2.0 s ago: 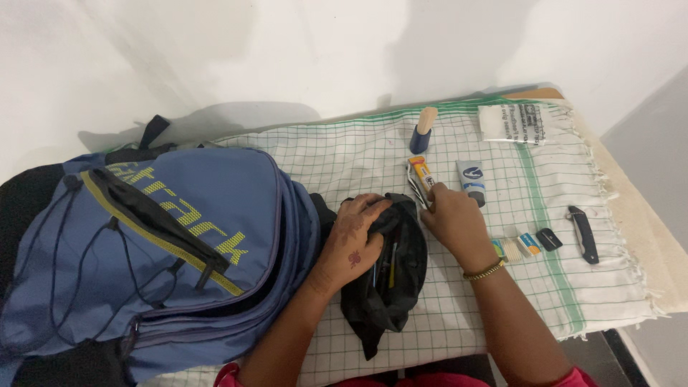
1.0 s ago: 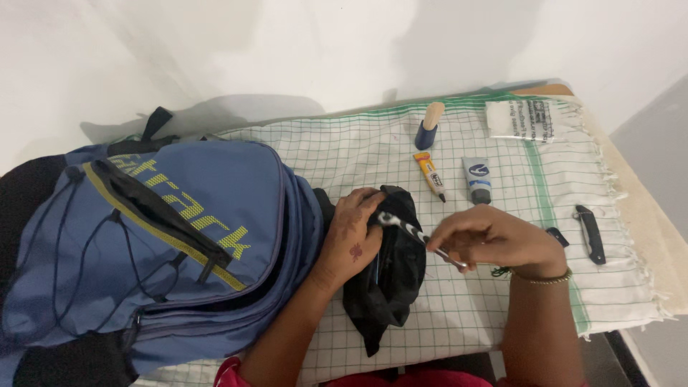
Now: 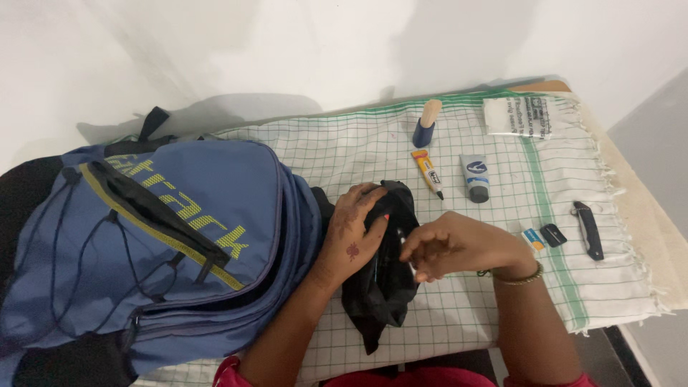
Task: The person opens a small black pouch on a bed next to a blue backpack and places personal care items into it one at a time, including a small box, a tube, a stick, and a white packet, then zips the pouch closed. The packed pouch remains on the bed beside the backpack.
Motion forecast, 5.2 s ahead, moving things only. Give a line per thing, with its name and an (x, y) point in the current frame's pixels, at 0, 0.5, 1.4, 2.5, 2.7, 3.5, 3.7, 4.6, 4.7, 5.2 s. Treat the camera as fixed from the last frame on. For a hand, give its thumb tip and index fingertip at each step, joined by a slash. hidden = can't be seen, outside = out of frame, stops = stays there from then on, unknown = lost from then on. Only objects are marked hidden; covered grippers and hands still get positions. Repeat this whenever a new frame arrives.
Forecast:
small black pouch: (382, 262) (380, 263) (385, 264) (389, 255) (390, 252) (400, 259) (396, 258) (387, 262) stops
black and white patterned pen: (407, 255) (389, 257) (399, 262) (399, 262) (399, 262) (399, 262) hidden hidden hidden hidden
orange and white tube: (428, 173) (428, 173) (428, 173) (448, 227) (420, 246) (396, 261) (398, 264) (392, 266) stops
left hand: (383, 220)/(383, 189) (385, 221)/(384, 190) (380, 228)/(390, 194) (382, 213)/(394, 182) (385, 211)/(395, 180) (400, 218)/(409, 187) (396, 223)/(404, 188) (377, 233)/(393, 195) (377, 235)/(394, 197) (392, 239)/(394, 223)
right hand: (422, 276)/(404, 262) (402, 279)/(389, 267) (444, 182)/(453, 173) (465, 243)/(477, 241) (434, 270)/(442, 263) (404, 310)/(413, 268) (409, 322)/(412, 284) (403, 332)/(400, 315) (406, 335)/(404, 316) (519, 266)/(522, 245)

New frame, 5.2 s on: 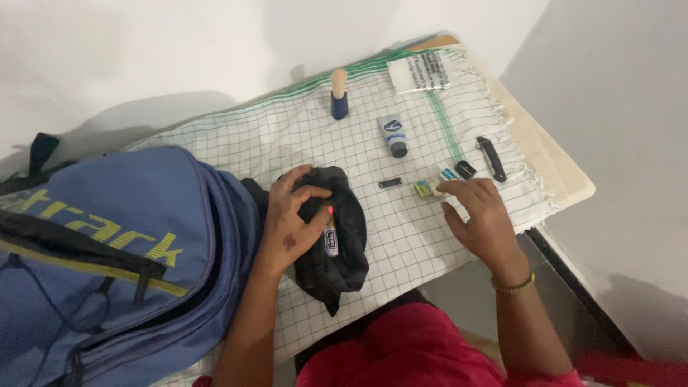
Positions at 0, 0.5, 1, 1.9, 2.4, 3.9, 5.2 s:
small green box sleeve: (423, 189) (423, 189) (411, 212) (395, 245) (399, 257) (404, 251) (417, 284)
small cream box insert: (436, 187) (436, 187) (427, 187) (428, 227) (421, 256) (422, 256) (434, 291)
left hand: (330, 211)/(328, 195) (413, 227)/(410, 194) (411, 202)/(410, 176) (408, 255)/(399, 233) (413, 266)/(406, 244) (403, 261)/(401, 238) (415, 290)/(415, 269)
right hand: (442, 205)/(440, 186) (430, 203)/(427, 174) (418, 198)/(431, 188) (428, 236)/(433, 221) (425, 265)/(431, 252) (424, 263)/(427, 250) (442, 300)/(457, 281)

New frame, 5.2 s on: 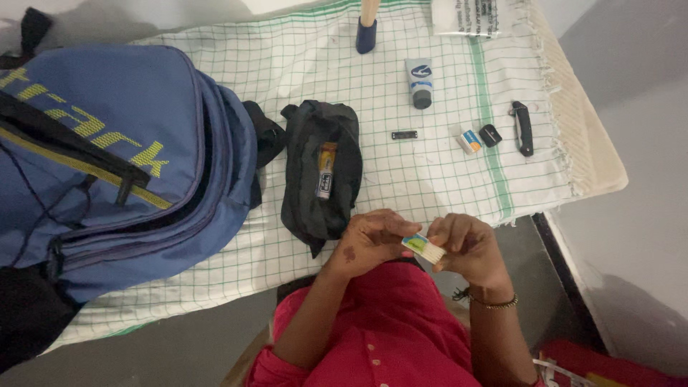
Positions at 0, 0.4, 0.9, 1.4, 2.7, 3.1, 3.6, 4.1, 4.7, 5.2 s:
small green box sleeve: (415, 244) (413, 244) (414, 251) (414, 255) (351, 203) (329, 211) hidden hidden hidden hidden
small cream box insert: (432, 254) (422, 262) (416, 262) (415, 264) hidden hidden hidden hidden hidden hidden
left hand: (411, 250)/(417, 229) (404, 251)/(407, 207) (405, 260)/(417, 211) (403, 264)/(419, 213) (326, 235)/(323, 222) (331, 245)/(331, 233) (334, 248)/(336, 237) (332, 247)/(336, 239) (331, 250)/(337, 235) (351, 260)/(340, 240)
right hand: (436, 265)/(457, 249) (417, 283)/(413, 224) (405, 279)/(409, 244) (402, 269)/(408, 243) (354, 218)/(355, 196) (338, 225)/(336, 211) (340, 227)/(336, 225) (333, 213)/(330, 211) (355, 174)/(335, 168) (384, 192)/(376, 180)

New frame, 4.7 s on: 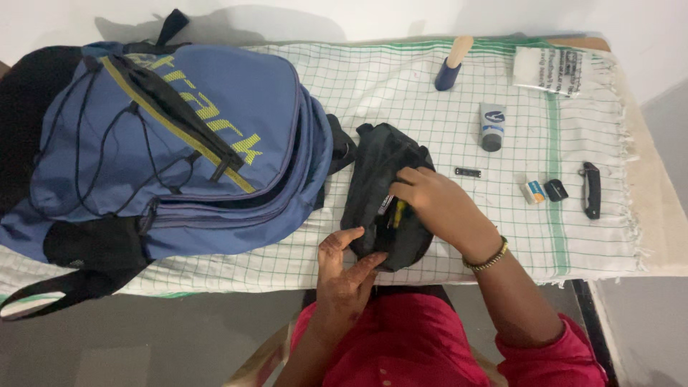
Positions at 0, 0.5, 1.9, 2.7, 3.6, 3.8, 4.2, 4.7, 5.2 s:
small blue and orange box: (533, 191) (533, 191) (513, 201) (510, 194) (514, 194) (514, 195) (520, 199) (524, 200) (525, 203)
small black case: (555, 190) (555, 190) (541, 191) (537, 202) (534, 207) (532, 208) (526, 212) stops
left hand: (373, 268)/(383, 255) (391, 282)/(386, 260) (504, 209)/(517, 187) (509, 209)/(515, 182) (509, 205)/(517, 180) (510, 206)/(517, 182) (521, 212)/(529, 184) (522, 212)/(532, 187) (518, 217)/(532, 187)
right hand: (411, 200)/(394, 191) (438, 224)/(433, 210) (526, 209)/(542, 194) (528, 211)/(549, 200) (529, 217)/(544, 211) (527, 220)/(540, 214) (521, 223)/(532, 217) stops

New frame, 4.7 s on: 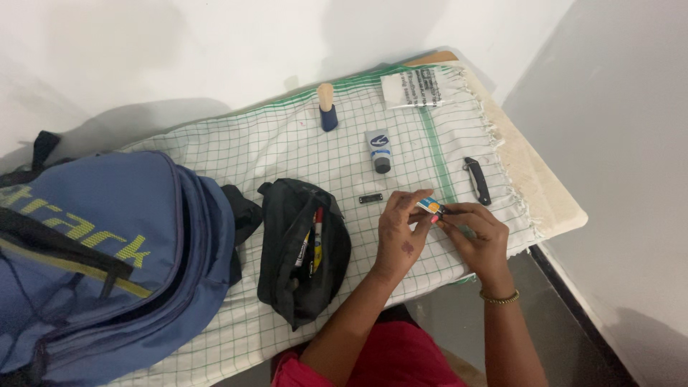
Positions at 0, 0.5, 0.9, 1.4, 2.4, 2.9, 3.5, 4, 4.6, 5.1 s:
small blue and orange box: (429, 205) (432, 207) (438, 210) (445, 219) (448, 220) (447, 209) (392, 223) (313, 270) (315, 274) (316, 277)
small black case: (441, 212) (441, 216) (446, 223) (449, 232) hidden hidden hidden hidden hidden hidden
left hand: (435, 214)/(433, 190) (434, 219)/(434, 191) (436, 223)/(438, 191) (432, 229)/(424, 192) (441, 218)/(431, 199) (447, 240)/(426, 205) (329, 302)/(319, 280) (330, 307)/(334, 293) (336, 308)/(339, 290) (331, 309)/(320, 287)
right hand: (440, 224)/(445, 217) (441, 225)/(447, 217) (440, 230)/(452, 210) (434, 242)/(446, 205) (443, 232)/(458, 210) (447, 221)/(449, 198) (391, 230)/(392, 218) (325, 277)/(318, 265) (328, 273)/(327, 272) (376, 199)/(368, 187)

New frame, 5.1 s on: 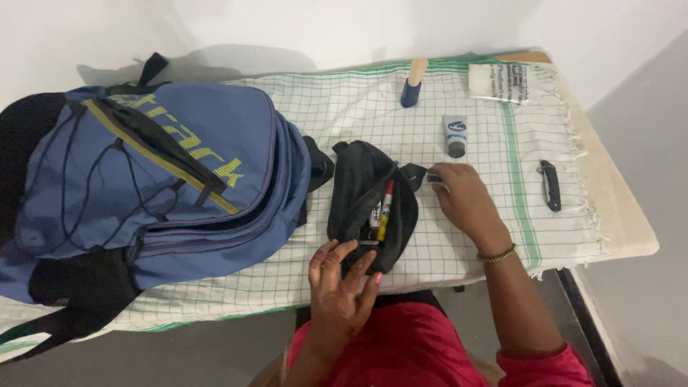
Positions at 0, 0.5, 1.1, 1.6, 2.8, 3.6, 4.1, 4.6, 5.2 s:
small flat dark metal clipper: (437, 177) (437, 192) hidden hidden hidden hidden hidden hidden hidden
black folding razor: (550, 185) (550, 185) (550, 185) (550, 185) (541, 186) (410, 218) (365, 212) hidden hidden
left hand: (376, 275)/(371, 253) (351, 261)/(327, 223) (321, 256)/(318, 218) (302, 254)/(310, 223) (324, 242)/(318, 218) (351, 203)/(363, 183) (344, 191)/(359, 189) (344, 196)/(355, 195) (354, 209)/(353, 192)
right hand: (436, 186)/(431, 172) (439, 198)/(439, 190) (375, 234)/(375, 228) (363, 240)/(360, 237) (548, 197)/(554, 191) (422, 218)/(427, 208) (391, 227)/(391, 220) (381, 235)/(375, 226) (447, 166)/(453, 145)

